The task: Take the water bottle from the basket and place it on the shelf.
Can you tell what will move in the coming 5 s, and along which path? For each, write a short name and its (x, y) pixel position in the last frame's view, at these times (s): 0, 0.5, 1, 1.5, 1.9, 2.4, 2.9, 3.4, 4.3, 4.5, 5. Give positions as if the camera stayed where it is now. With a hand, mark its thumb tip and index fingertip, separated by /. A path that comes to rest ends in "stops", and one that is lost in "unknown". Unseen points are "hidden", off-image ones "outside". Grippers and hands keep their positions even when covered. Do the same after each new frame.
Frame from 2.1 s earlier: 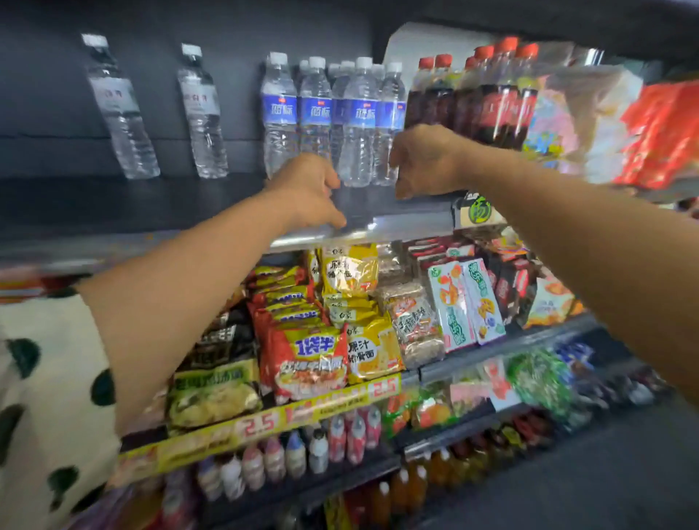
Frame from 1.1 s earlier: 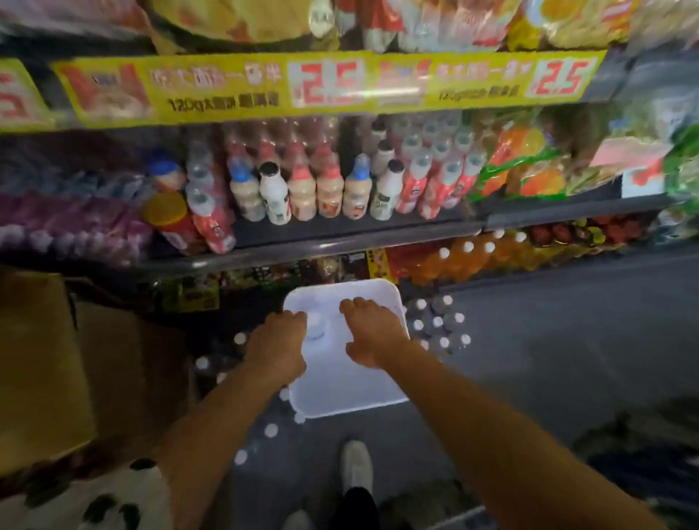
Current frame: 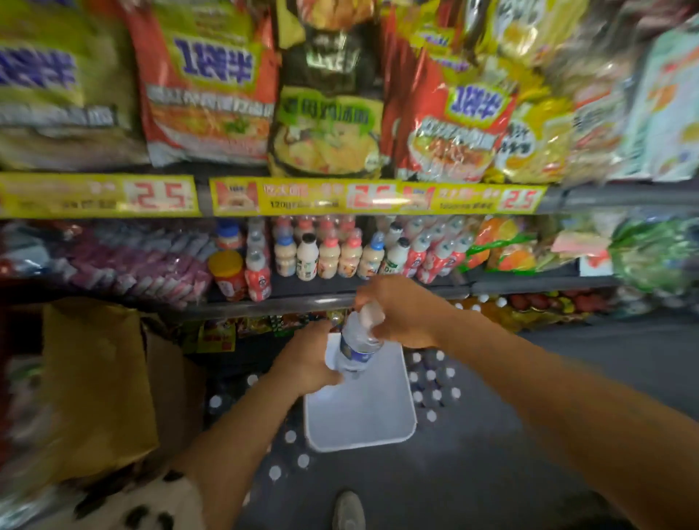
blue-label water bottle: (358, 341) outside hidden hidden hidden hidden outside outside outside outside outside
left hand: (352, 380)/(343, 333) (511, 329)/(551, 245) outside outside outside outside outside outside outside outside outside

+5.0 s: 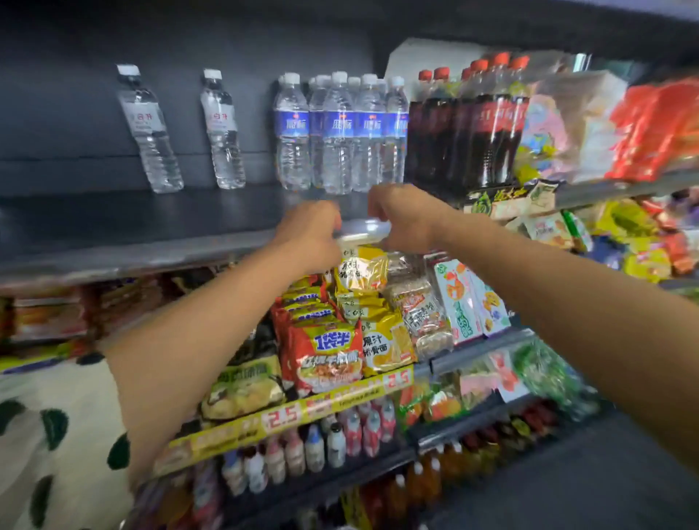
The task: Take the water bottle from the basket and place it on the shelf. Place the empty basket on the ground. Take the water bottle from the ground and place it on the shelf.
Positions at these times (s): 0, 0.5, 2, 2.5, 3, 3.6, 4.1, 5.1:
white plastic basket: hidden outside outside (583, 512) outside outside outside outside
left hand: (331, 252)/(337, 229) (307, 511)/(306, 489) (352, 521)/(342, 481) (513, 477)/(512, 449) (560, 502)/(564, 481) (573, 528)/(576, 510) outside/(569, 514) (448, 514)/(443, 521)
right hand: (388, 238)/(376, 214) (380, 478)/(365, 438) outside/(478, 522) outside outside outside outside outside/(488, 527)

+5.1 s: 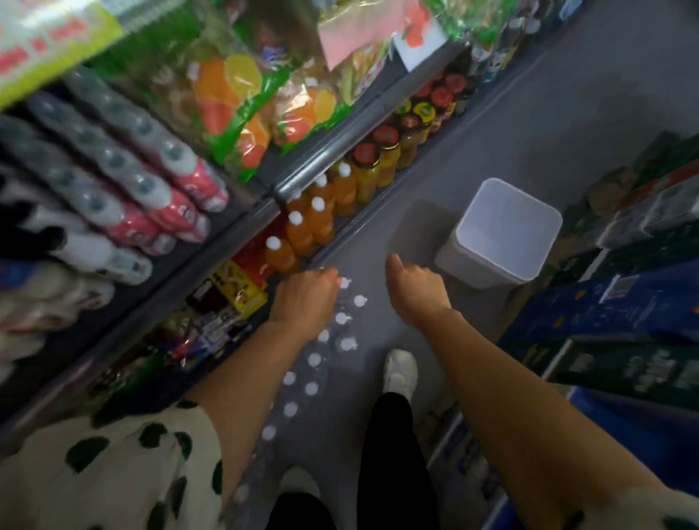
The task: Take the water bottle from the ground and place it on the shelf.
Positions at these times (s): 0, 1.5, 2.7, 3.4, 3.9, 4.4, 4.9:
blue-label water bottle: (345, 348) (337, 326) hidden hidden hidden hidden hidden
left hand: (333, 275)/(327, 284) (296, 353)/(301, 330) unknown
right hand: (392, 275)/(391, 264) (342, 326)/(342, 298) unknown

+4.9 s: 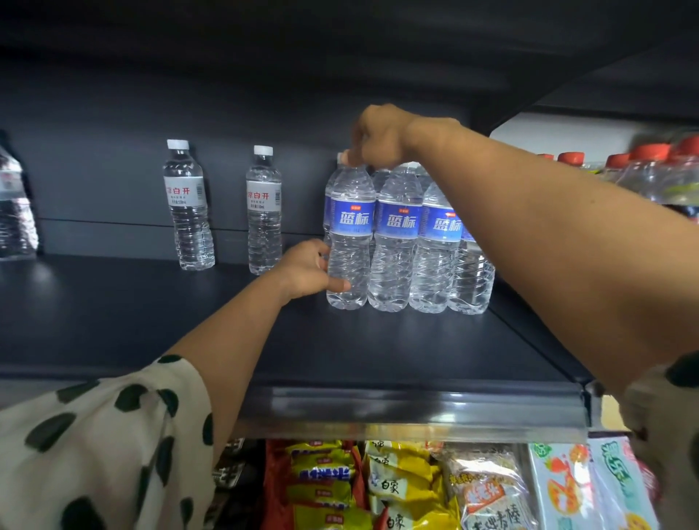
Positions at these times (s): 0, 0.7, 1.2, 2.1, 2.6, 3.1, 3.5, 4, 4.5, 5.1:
blue-label water bottle: hidden hidden outside outside outside outside outside outside (507, 249) (509, 250)
left hand: (350, 289)/(334, 261) (408, 517)/(415, 440) outside outside outside outside outside outside (482, 356)/(470, 316) (503, 323)/(481, 293)
right hand: (337, 157)/(360, 158) (496, 472)/(499, 406) outside outside outside outside outside (518, 396)/(486, 334) (557, 91)/(527, 97) (526, 169)/(512, 164)

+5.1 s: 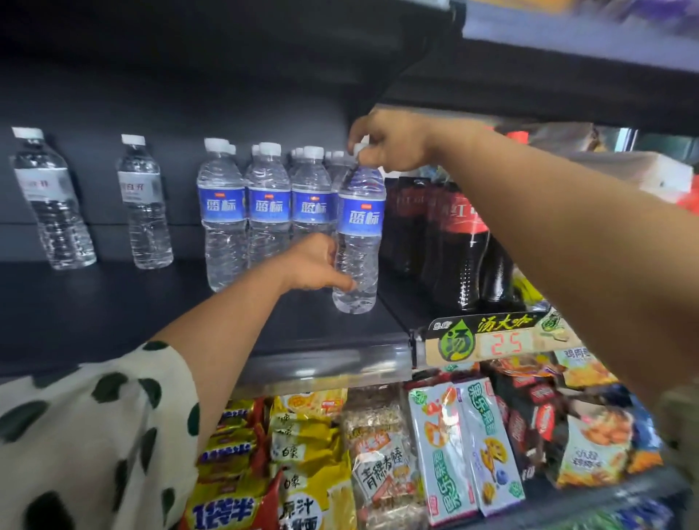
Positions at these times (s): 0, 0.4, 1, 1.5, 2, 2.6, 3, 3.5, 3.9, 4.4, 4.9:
left hand: (357, 291)/(337, 266) (364, 286)/(336, 272) (359, 282)/(336, 256) (353, 312)/(337, 278) outside outside outside outside outside outside outside
right hand: (360, 155)/(354, 151) (358, 158)/(352, 158) (353, 156)/(352, 148) (393, 258)/(398, 209) outside outside outside outside outside outside outside

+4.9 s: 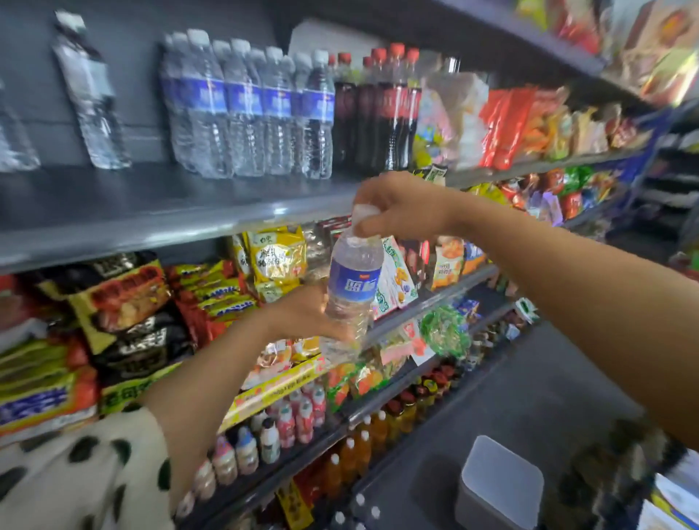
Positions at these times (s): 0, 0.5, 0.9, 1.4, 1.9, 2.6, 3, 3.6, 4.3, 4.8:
blue-label water bottle: (352, 286) (326, 105) (308, 100) (297, 112) (295, 112) (291, 113) (291, 113) hidden hidden hidden
blue-label water bottle: (372, 514) (372, 514) (372, 514) (372, 514) (372, 514) (372, 514) (372, 514) (372, 514) (372, 514) (378, 497)
left hand: (354, 340)/(363, 303) (329, 165)/(298, 159) (308, 144)/(303, 135) (302, 149)/(293, 143) (300, 147)/(275, 138) (305, 153)/(290, 130) (355, 283)/(344, 260) (373, 449)/(366, 432) (361, 521)/(352, 500) (364, 506)/(358, 485)
right hand: (356, 228)/(366, 221) (320, 1)/(335, 10) (296, 22)/(303, 30) (280, 53)/(284, 55) (283, 56)/(286, 55) (340, 107)/(331, 84) (384, 253)/(384, 219) (387, 436)/(384, 411) (374, 524)/(371, 503) (381, 489)/(377, 476)

